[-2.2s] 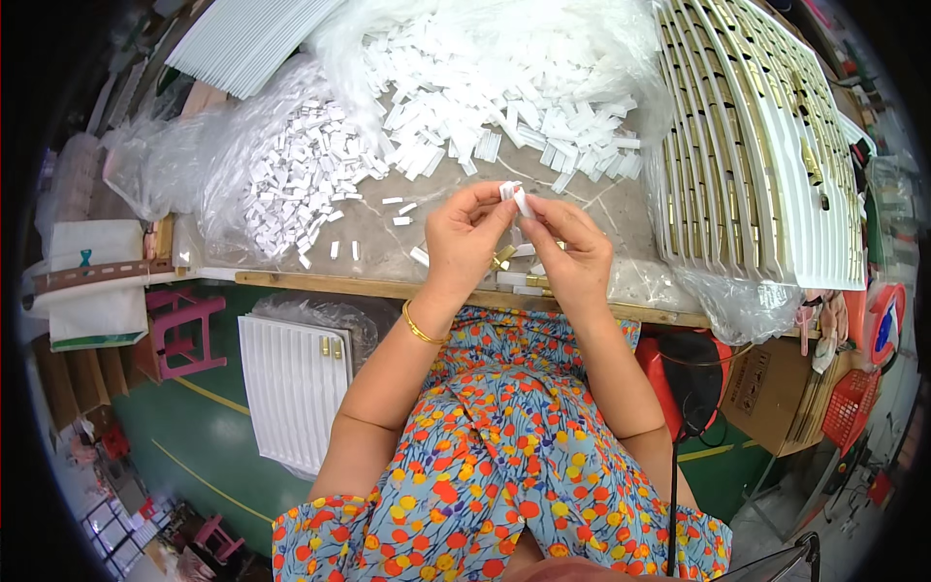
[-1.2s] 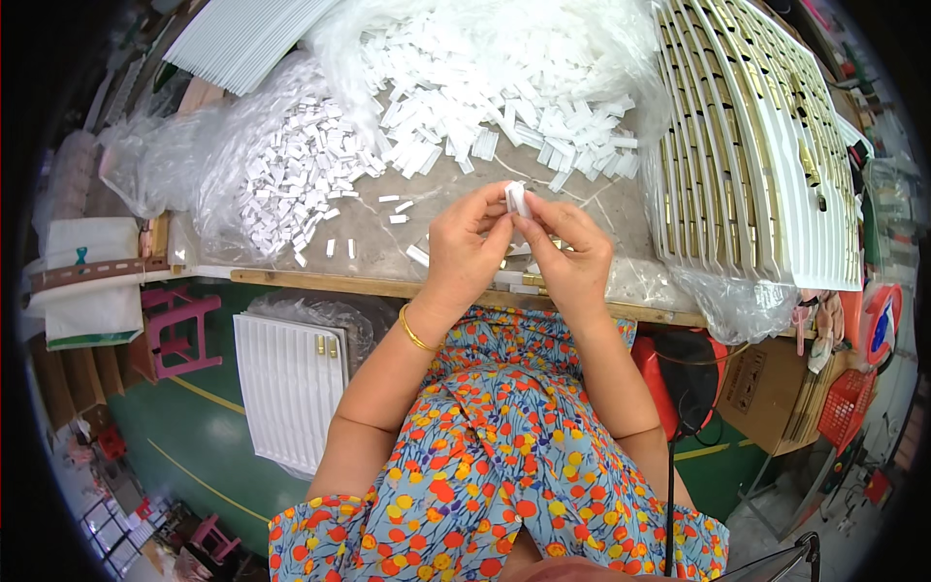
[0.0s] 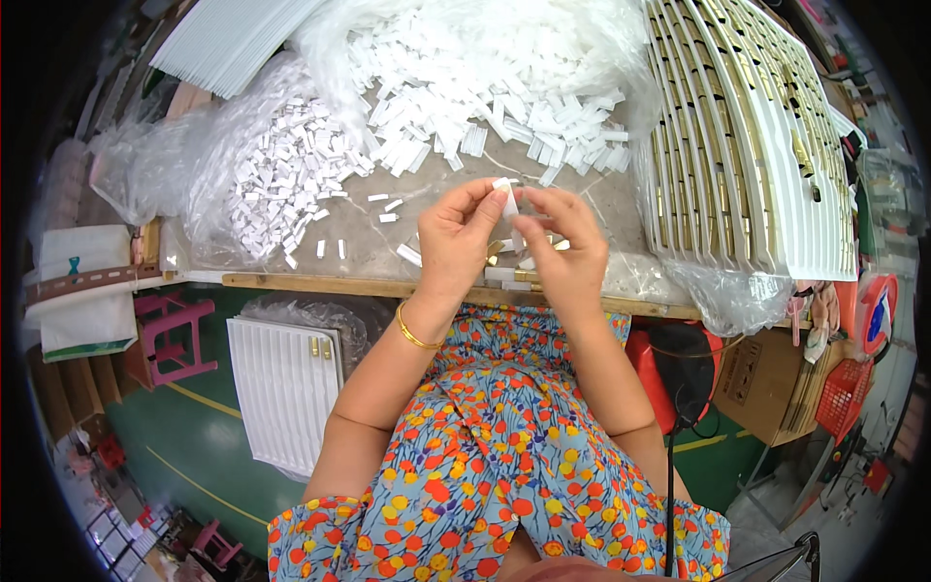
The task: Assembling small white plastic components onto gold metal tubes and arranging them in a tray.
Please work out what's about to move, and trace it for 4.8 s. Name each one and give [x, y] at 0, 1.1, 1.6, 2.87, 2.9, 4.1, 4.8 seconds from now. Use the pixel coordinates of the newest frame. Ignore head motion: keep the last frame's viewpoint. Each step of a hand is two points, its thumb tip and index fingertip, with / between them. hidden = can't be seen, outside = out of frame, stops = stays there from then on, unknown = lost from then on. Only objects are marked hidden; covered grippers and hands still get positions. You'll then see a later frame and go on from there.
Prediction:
translucent white plastic sleeve: [506, 199] [519, 257] [524, 204] [522, 219] [522, 219] [525, 220] [504, 233]
small white plastic insert: [508, 201] [528, 261] [541, 194] [533, 216] [533, 218] [536, 218] [516, 230]
gold metal tube: hidden hidden [801, 183] [554, 218] [553, 218] [554, 220] [549, 230]
left hand: [499, 195]/[505, 185] [525, 278]/[533, 251] [525, 211]/[531, 203] [511, 222]/[515, 214] [511, 224]/[515, 215] [520, 225]/[520, 220] [527, 241]/[532, 224]
right hand: [520, 217]/[527, 196] [533, 275]/[547, 271] [806, 195]/[806, 172] [566, 218]/[561, 210] [564, 219]/[560, 211] [564, 221]/[553, 214] [563, 232]/[560, 218]

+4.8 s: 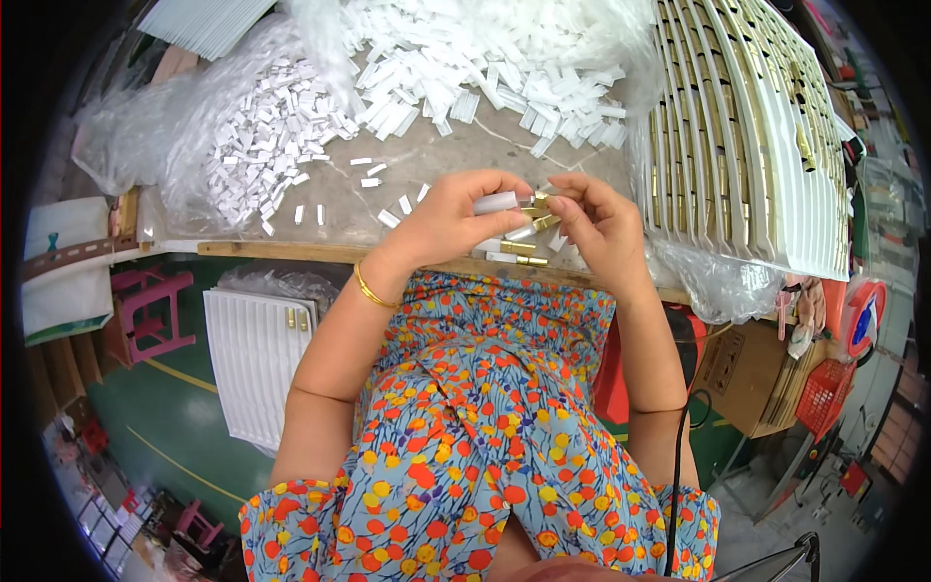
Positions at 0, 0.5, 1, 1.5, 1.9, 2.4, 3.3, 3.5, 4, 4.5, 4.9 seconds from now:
translucent white plastic sleeve: [492, 202] [493, 201] [498, 212] [502, 203] [499, 208] [505, 216] [514, 221] [518, 222] [516, 227] [513, 231] [498, 227]
small white plastic insert: [505, 199] [504, 200] [509, 213] [518, 201] [515, 207] [517, 213] [521, 220] [525, 221] [523, 226] [518, 230] [506, 224]
gold metal tube: [540, 201] [541, 204] [537, 210] [551, 202] [549, 207] [548, 211] [549, 220] [552, 223] [548, 229] [544, 230] [534, 219]
left hand: [516, 211]/[522, 194] [504, 204]/[506, 198] [513, 219]/[514, 215] [483, 184]/[501, 192] [487, 176]/[505, 209] [507, 201]/[516, 213] [513, 212]/[523, 218] [518, 217]/[526, 223] [517, 222]/[522, 228] [516, 223]/[523, 230] [508, 219]/[515, 237]
right hand: [554, 204]/[551, 189] [550, 206]/[543, 192] [548, 211]/[541, 200] [562, 209]/[554, 195] [560, 211]/[552, 198] [560, 215]/[553, 203] [558, 225]/[550, 211] [563, 229]/[556, 216] [558, 235]/[553, 220] [560, 234]/[552, 222] [545, 226]/[537, 212]

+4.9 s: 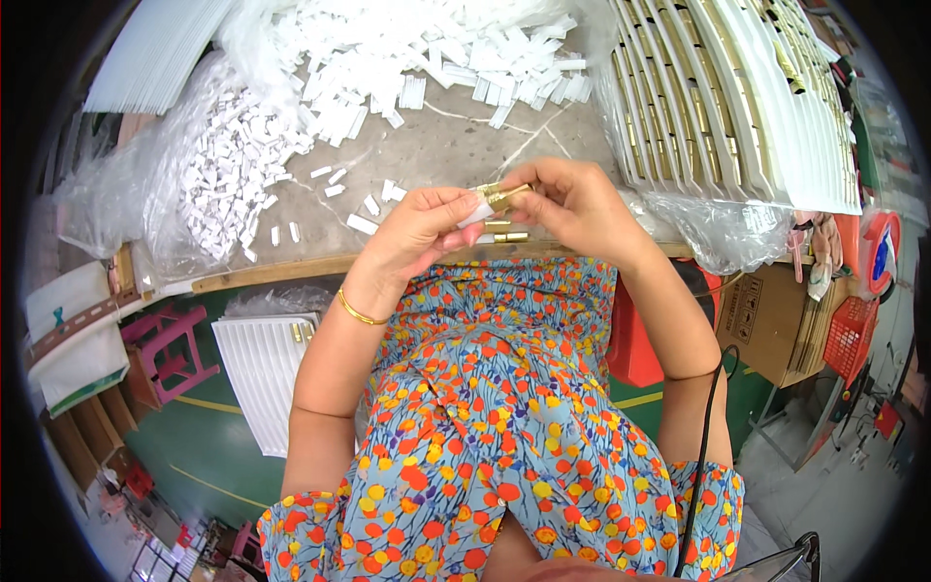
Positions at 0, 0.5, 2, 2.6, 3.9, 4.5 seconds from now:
small white plastic insert: [482, 207] [482, 193] [439, 228] stops
gold metal tube: [506, 196] [507, 191] [491, 177] stops
translucent white plastic piece: hidden hidden hidden hidden [511, 126] [496, 97]
left hand: [474, 203]/[487, 219] [485, 203]/[495, 187] [292, 180]/[289, 175] [319, 148]/[318, 141] [427, 86]/[445, 69] [463, 90]/[464, 76]
right hand: [514, 203]/[505, 190] [519, 186]/[516, 183] [401, 138]/[400, 137] [404, 138]/[391, 134] [515, 119]/[513, 127] [518, 106]/[511, 106]

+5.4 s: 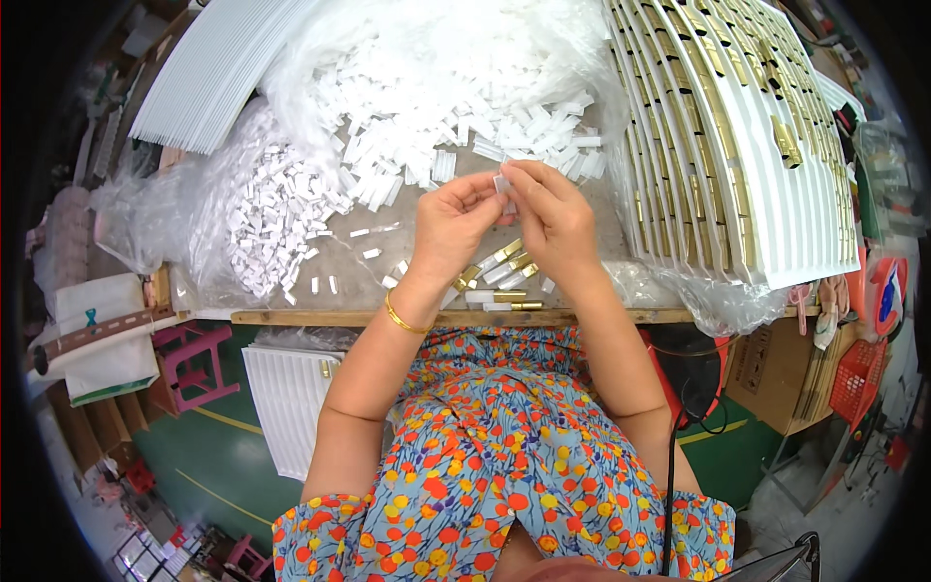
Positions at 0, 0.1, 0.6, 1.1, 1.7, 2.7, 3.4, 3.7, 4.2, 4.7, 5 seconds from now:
translucent white plastic sleeve: [502, 186] [501, 204] [485, 212] [487, 212] [489, 212] [472, 216] [432, 218] [440, 219] [474, 215] [467, 217] [474, 211]
small white plastic insert: hidden hidden hidden hidden hidden hidden [524, 195] [515, 198] [499, 203] [497, 222] [488, 224]
left hand: [500, 192]/[508, 178] [498, 211]/[506, 196] [484, 213]/[488, 199] unknown
right hand: [516, 191]/[514, 170] [523, 206]/[516, 185] [512, 217]/[511, 206] [508, 216]/[508, 207] [505, 214]/[507, 211] [483, 240]/[488, 239] [551, 180]/[547, 172] [528, 198]/[516, 187] [513, 190]/[510, 196] [502, 235]/[503, 218] [490, 241]/[492, 214]

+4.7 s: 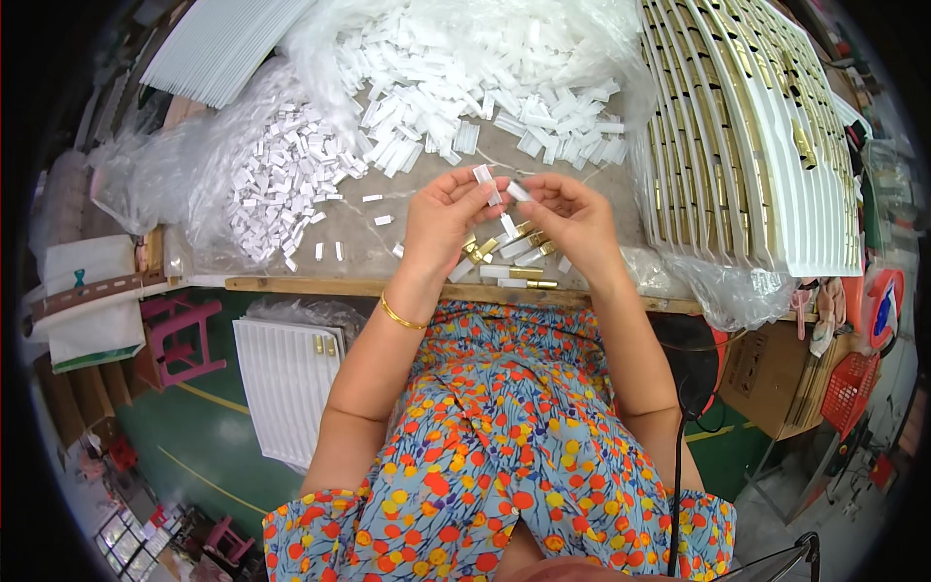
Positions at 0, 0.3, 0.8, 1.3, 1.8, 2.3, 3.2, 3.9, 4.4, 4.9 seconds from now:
translucent white plastic sleeve: [487, 185] [496, 178] [504, 182] [503, 179] [514, 197] [514, 209] [516, 217] [512, 212] [526, 209] [521, 217]
small white plastic insert: [518, 192] [511, 190] [512, 190] [509, 188] [518, 205] [524, 225] [527, 234] [521, 225] [538, 212] [538, 200]
left hand: [489, 182]/[494, 174] [497, 189]/[499, 170] [499, 197]/[502, 172] [504, 189]/[508, 171] [505, 195]/[516, 178] [516, 221]/[519, 198] [522, 224]/[525, 213] [511, 203]/[514, 206] [533, 189]/[515, 219] [553, 255]/[567, 240]
right hand: [522, 205]/[523, 190] [511, 208]/[516, 180] [510, 207]/[517, 180] [512, 203]/[514, 179] [518, 216]/[511, 219] [518, 241]/[519, 228] [522, 245]/[517, 248] [526, 234]/[530, 237] [545, 207]/[541, 228] [590, 260]/[599, 246]

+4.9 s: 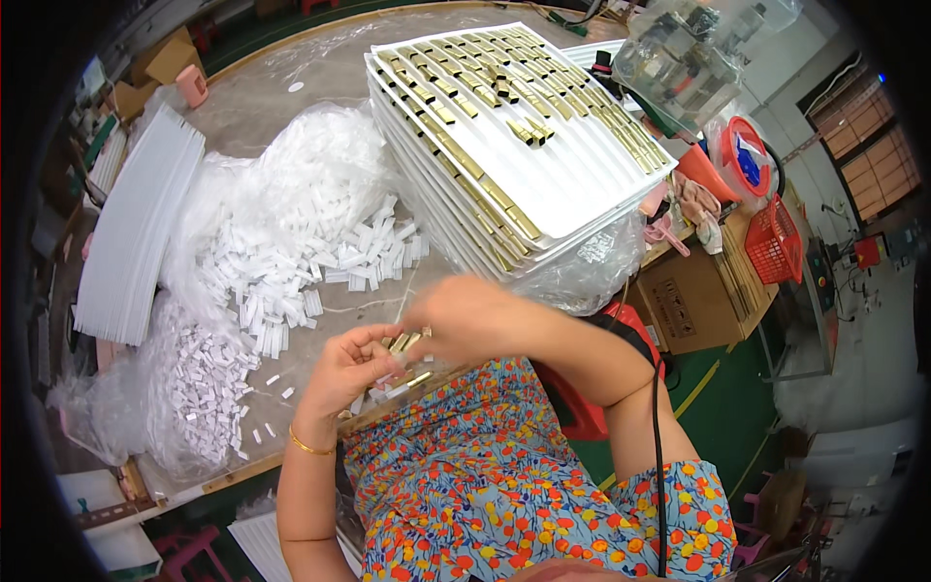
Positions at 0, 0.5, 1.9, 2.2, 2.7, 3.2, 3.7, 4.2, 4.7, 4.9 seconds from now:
small white plastic insert: [371, 322] [364, 314] [374, 347] [378, 349] [371, 349] [372, 349] [376, 342] [365, 346] [379, 358] [381, 355]
gold metal tube: [540, 128] [534, 129] [381, 327] [385, 333] [382, 333] [385, 335] [390, 322] [386, 346] [400, 368] [401, 366]
left hand: [394, 355]/[401, 338] [361, 334]/[370, 330] [371, 356]/[373, 352] [377, 359]/[376, 351] [369, 354]/[372, 349] [373, 355]/[375, 349] [372, 356]/[372, 345] [331, 339]/[340, 332] [359, 346]/[361, 338] [363, 346]/[365, 338]
right hand: [419, 341]/[423, 327] [535, 134]/[534, 122] [384, 330]/[376, 320] [388, 338]/[379, 327] [384, 335]/[378, 325] [386, 340]/[381, 328] [389, 322]/[383, 305] [380, 356]/[376, 342] [367, 343]/[365, 340] [370, 337]/[372, 338]

